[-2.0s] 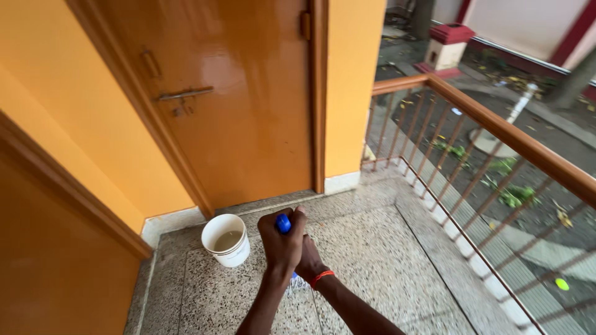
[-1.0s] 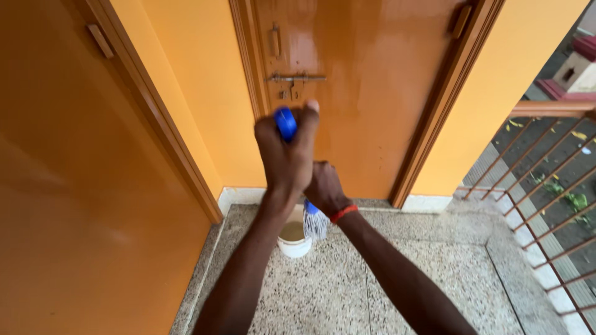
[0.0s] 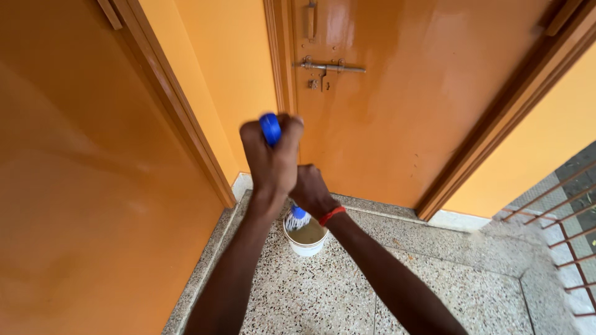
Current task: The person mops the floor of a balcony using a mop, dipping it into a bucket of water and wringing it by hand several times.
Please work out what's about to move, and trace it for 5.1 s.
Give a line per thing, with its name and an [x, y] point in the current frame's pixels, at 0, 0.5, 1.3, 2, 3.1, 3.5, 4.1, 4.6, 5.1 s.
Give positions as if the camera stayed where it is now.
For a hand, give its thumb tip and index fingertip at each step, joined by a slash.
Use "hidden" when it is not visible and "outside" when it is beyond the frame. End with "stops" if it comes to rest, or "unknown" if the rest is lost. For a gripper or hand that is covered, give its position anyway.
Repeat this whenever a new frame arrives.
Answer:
string mop with blue and grey handle: [288, 181] [288, 198] [312, 196] [292, 197] [280, 195] [283, 192] [286, 196] [287, 192] [278, 185]
left hand: [297, 117]/[288, 148] [294, 160]/[285, 182] [336, 164]/[322, 178] [302, 170]/[292, 185] [283, 164]/[273, 179] [287, 164]/[275, 178] [289, 163]/[277, 177] [294, 165]/[283, 179] [279, 137]/[264, 159]
right hand: [290, 179]/[295, 184] [287, 198]/[292, 199] [316, 199]/[322, 194] [296, 203]/[298, 198] [280, 197]/[285, 189] [283, 199]/[288, 195] [284, 198]/[288, 193] [286, 201]/[291, 193] [266, 191]/[272, 185]

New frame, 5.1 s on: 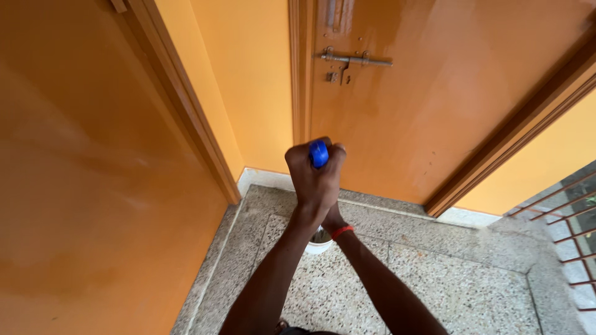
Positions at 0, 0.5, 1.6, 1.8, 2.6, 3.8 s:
string mop with blue and grey handle: [319, 194] [299, 188] [302, 147] [294, 113] [295, 191] [268, 180]
left hand: [337, 149]/[321, 171] [318, 133]/[289, 167] [328, 78]/[298, 124] [330, 53]/[305, 95] [313, 161]/[309, 162] [267, 180]/[277, 188]
right hand: [298, 197]/[304, 190] [280, 179]/[283, 172] [285, 137]/[277, 134] [281, 113]/[270, 112] [298, 181]/[290, 181] [256, 203]/[258, 201]

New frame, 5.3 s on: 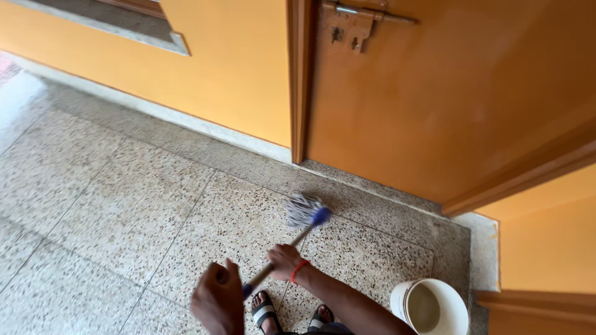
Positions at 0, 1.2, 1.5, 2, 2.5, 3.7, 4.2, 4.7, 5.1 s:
string mop with blue and grey handle: [287, 249] [401, 258] [338, 249] [166, 293] [155, 334] [335, 319] outside outside outside
left hand: [226, 263]/[226, 279] [402, 262]/[400, 273] [326, 256]/[330, 260] outside outside outside outside outside outside
right hand: [277, 269]/[281, 269] [385, 252]/[389, 252] [330, 239]/[330, 241] [168, 297]/[174, 299] outside [314, 310]/[322, 315] [304, 312]/[308, 322] outside outside

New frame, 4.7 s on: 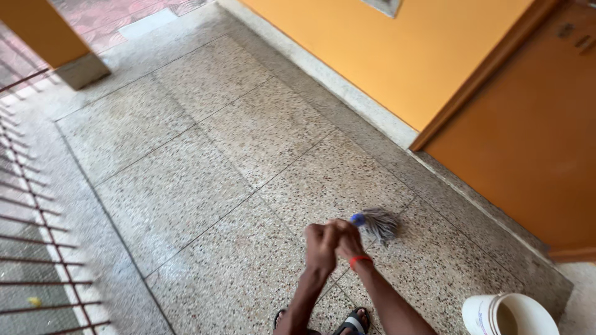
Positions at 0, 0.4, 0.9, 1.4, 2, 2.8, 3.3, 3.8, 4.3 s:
string mop with blue and grey handle: [345, 226] [232, 233] [209, 251] [303, 239] [373, 227] [345, 203] [239, 189] [186, 240] [222, 219]
left hand: [333, 228]/[336, 246] [199, 257]/[212, 280] [174, 277]/[184, 290] [257, 286]/[268, 296] [343, 212]/[344, 221] [317, 178]/[318, 192] [202, 196]/[218, 198] [204, 241]/[214, 253] [214, 263]/[224, 271]
right hand: [328, 228]/[330, 231] [216, 245]/[224, 247] [205, 274]/[219, 272] [289, 265]/[290, 263] [348, 229]/[356, 227] [321, 190]/[333, 197] [226, 202]/[223, 199] [193, 264]/[199, 267] [235, 259]/[232, 257]

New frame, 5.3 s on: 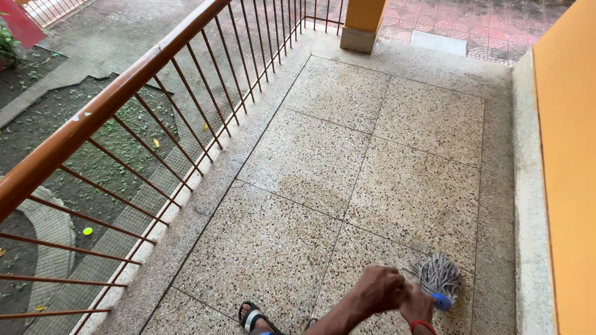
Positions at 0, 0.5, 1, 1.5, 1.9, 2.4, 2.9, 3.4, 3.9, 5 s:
string mop with blue and grey handle: [415, 293] [384, 252] [291, 202] [220, 220] [260, 228] [331, 221] [338, 212] [252, 274] outside [293, 199]
left hand: [410, 290]/[398, 293] [371, 221]/[368, 242] [252, 198]/[261, 207] [211, 266]/[219, 264] [242, 275]/[261, 280] [287, 265]/[299, 266] [307, 227]/[315, 232] outside outside [268, 228]/[279, 229]
right hand: [398, 290]/[400, 284] [368, 239]/[376, 235] [278, 212]/[283, 210] [211, 249]/[220, 245] [255, 267]/[267, 260] [320, 250]/[320, 252] [317, 224]/[322, 224] [239, 300]/[242, 298] outside [287, 226]/[289, 226]

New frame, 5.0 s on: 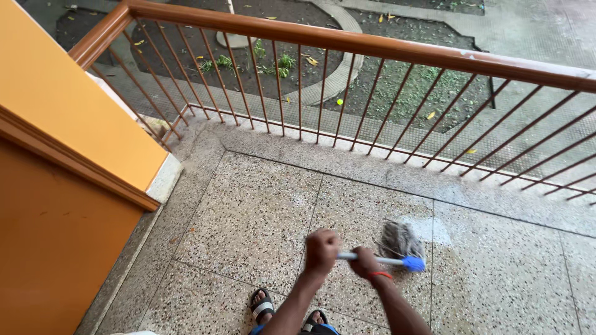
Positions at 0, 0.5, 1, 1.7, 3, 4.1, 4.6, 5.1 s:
string mop with blue and grey handle: [374, 259] [378, 255] [341, 222] [228, 207] [367, 284] [210, 247] [177, 265] [240, 282]
left hand: [332, 234]/[333, 247] [366, 220]/[362, 243] [294, 188]/[303, 210] [219, 212]/[227, 229] [347, 268]/[342, 283] [163, 272]/[176, 289] [121, 295]/[126, 314] [163, 324]/outside
right hand: [345, 257]/[346, 259] [367, 245]/[373, 251] [329, 218]/[334, 221] [216, 220]/[226, 224] [348, 276]/[348, 280] [209, 253]/[212, 255] [172, 286]/[183, 285] [226, 304]/[229, 302]

